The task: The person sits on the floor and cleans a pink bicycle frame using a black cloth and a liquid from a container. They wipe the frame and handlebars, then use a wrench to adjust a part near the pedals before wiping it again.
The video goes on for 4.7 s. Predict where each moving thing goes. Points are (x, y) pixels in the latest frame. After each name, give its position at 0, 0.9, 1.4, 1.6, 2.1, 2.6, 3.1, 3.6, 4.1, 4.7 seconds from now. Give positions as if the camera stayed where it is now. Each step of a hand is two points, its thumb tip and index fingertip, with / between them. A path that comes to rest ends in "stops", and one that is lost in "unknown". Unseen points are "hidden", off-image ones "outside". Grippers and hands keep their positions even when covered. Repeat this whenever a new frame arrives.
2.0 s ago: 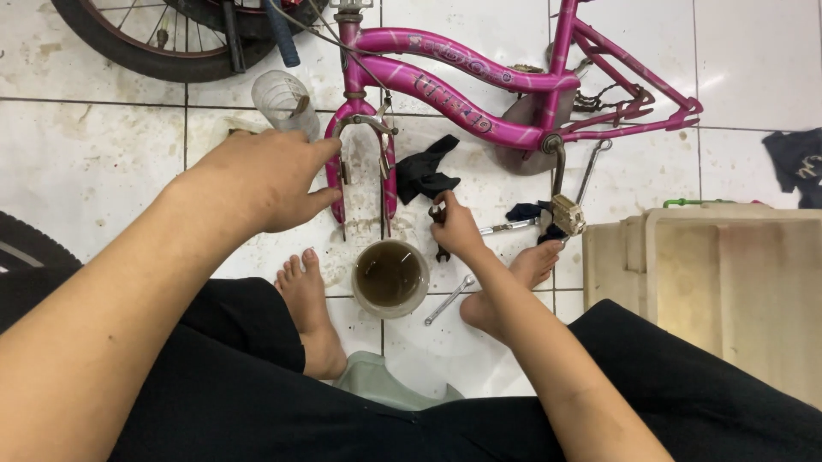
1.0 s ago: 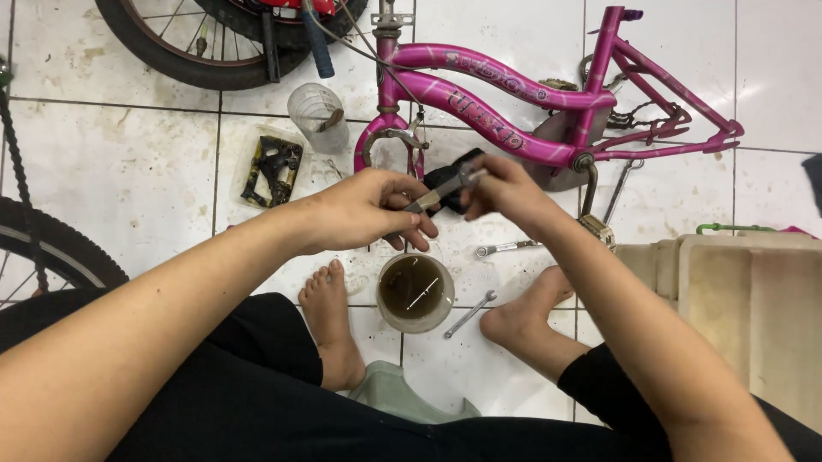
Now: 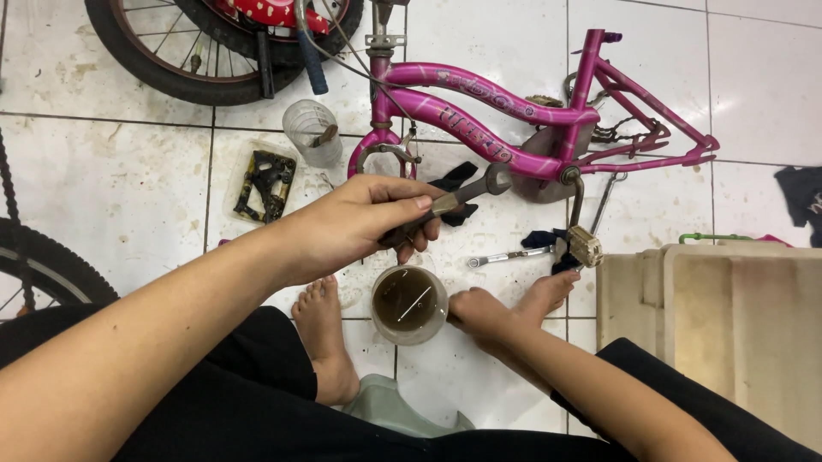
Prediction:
dark open-ended wrench with tape band: (446, 203) (384, 170) (422, 202) (431, 216) (435, 232) (384, 205) (373, 194) (358, 190) (363, 214) (476, 245)
small silver combination wrench: (467, 303) (490, 194) (502, 218) (503, 226) (488, 230) (417, 208) (402, 197) (386, 193) (372, 209) (476, 224)
silver ring-ended wrench: (503, 257) (503, 257) (503, 257) (503, 257) (503, 257) (503, 257) (486, 246) (466, 249) stops
left hand: (429, 201)/(454, 205) (386, 185)/(405, 165) (365, 143)/(440, 185) (357, 137)/(458, 203) (393, 152)/(454, 215) (387, 212)/(398, 200) (370, 203)/(382, 194) (343, 207)/(367, 185) (347, 237)/(368, 206) (299, 220)/(306, 203)
right hand: (449, 318)/(452, 315) (538, 177)/(533, 182) (544, 186)/(540, 190) (542, 195)/(545, 196) (519, 201)/(528, 208) (491, 227)/(488, 214) (500, 255)/(511, 239) (474, 245)/(483, 236) (377, 205)/(376, 214) (475, 232)/(482, 234)

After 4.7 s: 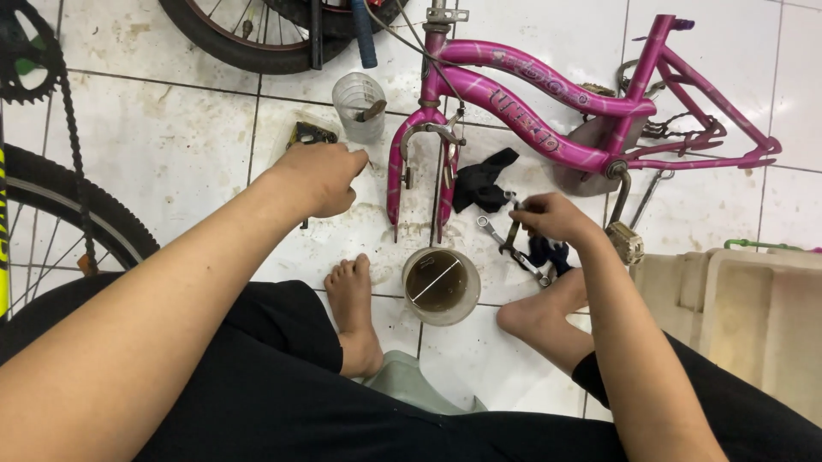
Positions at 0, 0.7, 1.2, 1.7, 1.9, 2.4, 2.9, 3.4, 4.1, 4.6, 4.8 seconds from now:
black cloth: (482, 182) (480, 179) (533, 144) (449, 102) (455, 61) (558, 59) (532, 44) (477, 36) (526, 39) (584, 76) (572, 65)
dark open-ended wrench with tape band: (514, 231) (507, 255) stops
left hand: (347, 191)/(354, 175) (352, 198)/(354, 182) (396, 176)/(398, 148) (461, 56)/(464, 2) (436, 49)/(454, 10) (440, 54)/outside (449, 57)/(452, 2) (454, 59)/outside (455, 61)/(461, 5) (458, 48)/(465, 4) (465, 42)/(456, 3)
right hand: (515, 218)/(521, 220) (472, 214)/(473, 172) (545, 146)/(562, 128) (438, 109)/(449, 77) (449, 75)/(454, 38) (553, 75)/(567, 50) (535, 68)/(540, 43) (469, 71)/(479, 20) (515, 72)/(526, 38) (578, 102)/(585, 82) (557, 82)/(596, 50)

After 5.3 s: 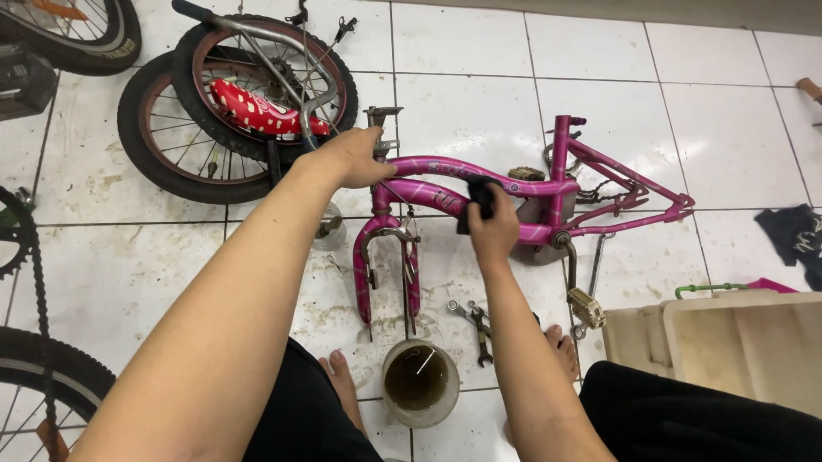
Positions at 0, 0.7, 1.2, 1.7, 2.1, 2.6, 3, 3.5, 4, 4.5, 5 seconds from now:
black cloth: (478, 200) (467, 199) (436, 200) (501, 224) (518, 222) (405, 192) (410, 195) (403, 205) (407, 201) (406, 202) (424, 189)
left hand: (392, 168)/(377, 136) (390, 193)/(367, 148) (398, 188)/(368, 163) (394, 190)/(372, 171) (396, 190)/(372, 169) (392, 186)/(372, 153) (384, 188)/(367, 148) (382, 189)/(366, 145) (380, 206)/(368, 143) stops
right hand: (475, 205)/(488, 184) (464, 213)/(465, 200) (428, 216)/(430, 200) (492, 230)/(498, 226) (524, 221)/(534, 219) (382, 216)/(386, 188) (376, 219)/(373, 198) (373, 234)/(370, 214) (381, 230)/(376, 215) (380, 234)/(373, 215) (442, 183)/(438, 183)

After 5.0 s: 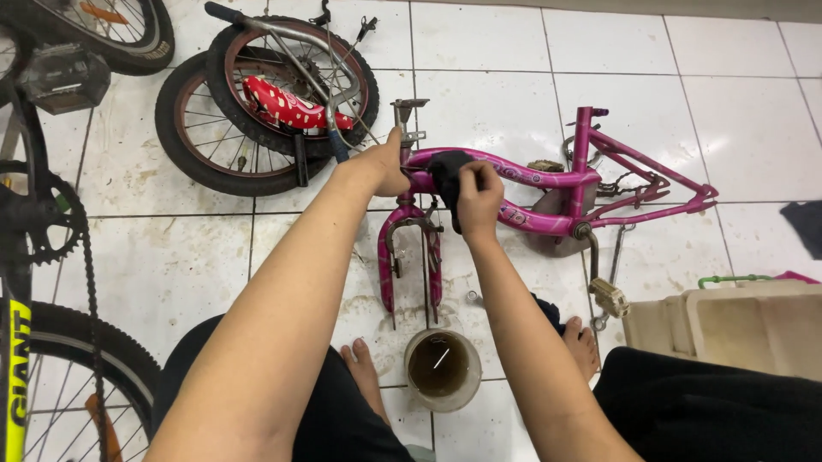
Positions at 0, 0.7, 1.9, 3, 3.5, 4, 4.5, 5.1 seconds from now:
black cloth: (448, 177) (440, 151) (451, 147) (492, 155) (408, 185) (408, 192) (401, 218) (461, 249)
left hand: (405, 188)/(396, 134) (414, 190)/(396, 133) (414, 164)/(396, 144) (425, 148)/(403, 113) (410, 155)/(395, 112) (405, 155)/(391, 113) (412, 156)/(393, 120) (420, 175)/(405, 140)
right hand: (465, 171)/(461, 171) (439, 181)/(430, 154) (418, 196)/(443, 150) (486, 170)/(494, 172) (405, 209)/(398, 180) (399, 217)/(393, 189) (394, 233)/(391, 212) (475, 240)/(483, 237)

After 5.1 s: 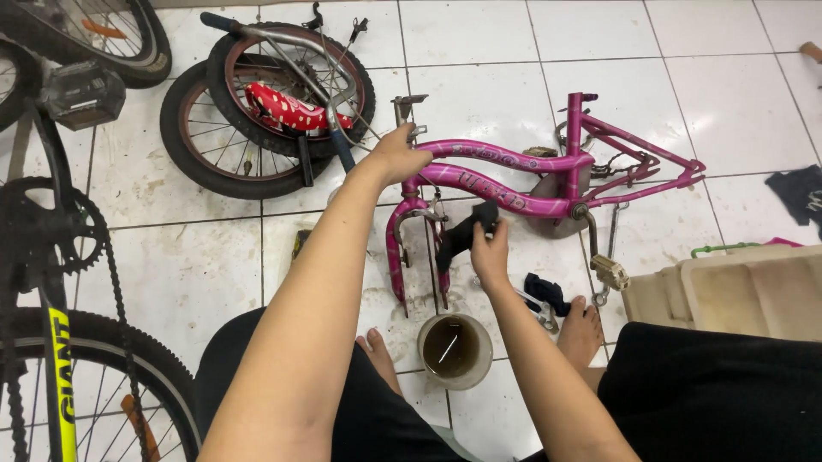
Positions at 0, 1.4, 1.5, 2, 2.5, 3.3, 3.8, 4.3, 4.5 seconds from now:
black cloth: (467, 231) (451, 266) (459, 278) (478, 269) stops
left hand: (428, 160)/(411, 129) (443, 267)/(430, 252) (446, 279)/(433, 265) (391, 200)/(383, 168) (336, 226)/(325, 206) (356, 242)/(334, 225) (346, 236)/(336, 225) (342, 240)/(327, 227) (336, 240)/(320, 226)
right hand: (480, 223)/(488, 220) (458, 266)/(457, 248) (477, 277)/(473, 265) (451, 209)/(455, 198) (458, 350)/(462, 354) (431, 356)/(427, 337) (425, 342)/(442, 358) (426, 339)/(442, 358) (438, 342)/(446, 356)

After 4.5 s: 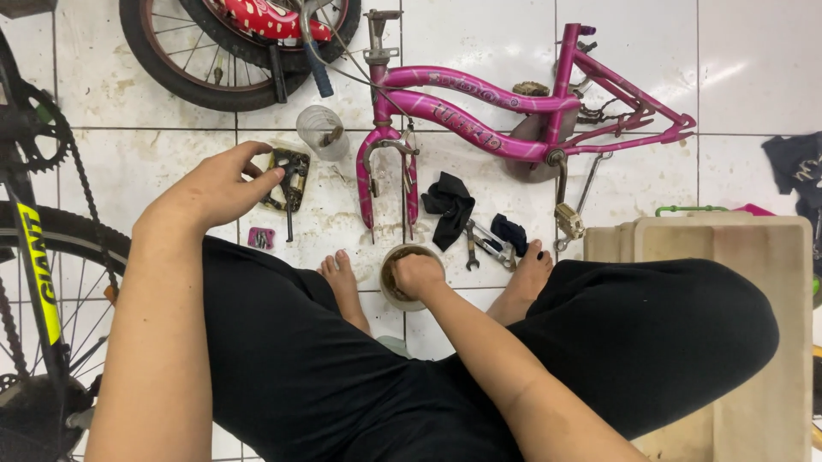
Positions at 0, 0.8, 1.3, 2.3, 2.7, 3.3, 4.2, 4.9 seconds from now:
pink bicycle frame: (498, 119) (498, 119) (498, 119) (507, 110) (506, 101) (505, 94) (506, 96) (502, 101)
small dark scrubbing pad: hidden hidden (423, 259) (534, 136) (521, 144) (531, 137) hidden (528, 201)
left hand: (281, 170)/(272, 153) (276, 195)/(275, 145) (235, 307)/(213, 243) (414, 103)/(411, 128) (406, 77)/(407, 109) (405, 45)/(401, 70) (401, 72)/(368, 83) (384, 164)/(379, 188)
right hand: (399, 270)/(406, 283) (399, 297)/(401, 269) (430, 275)/(423, 256) (536, 143)/(529, 125) (526, 154)/(517, 137) (529, 147)/(530, 138) (564, 140)/(562, 121) (525, 206)/(531, 198)

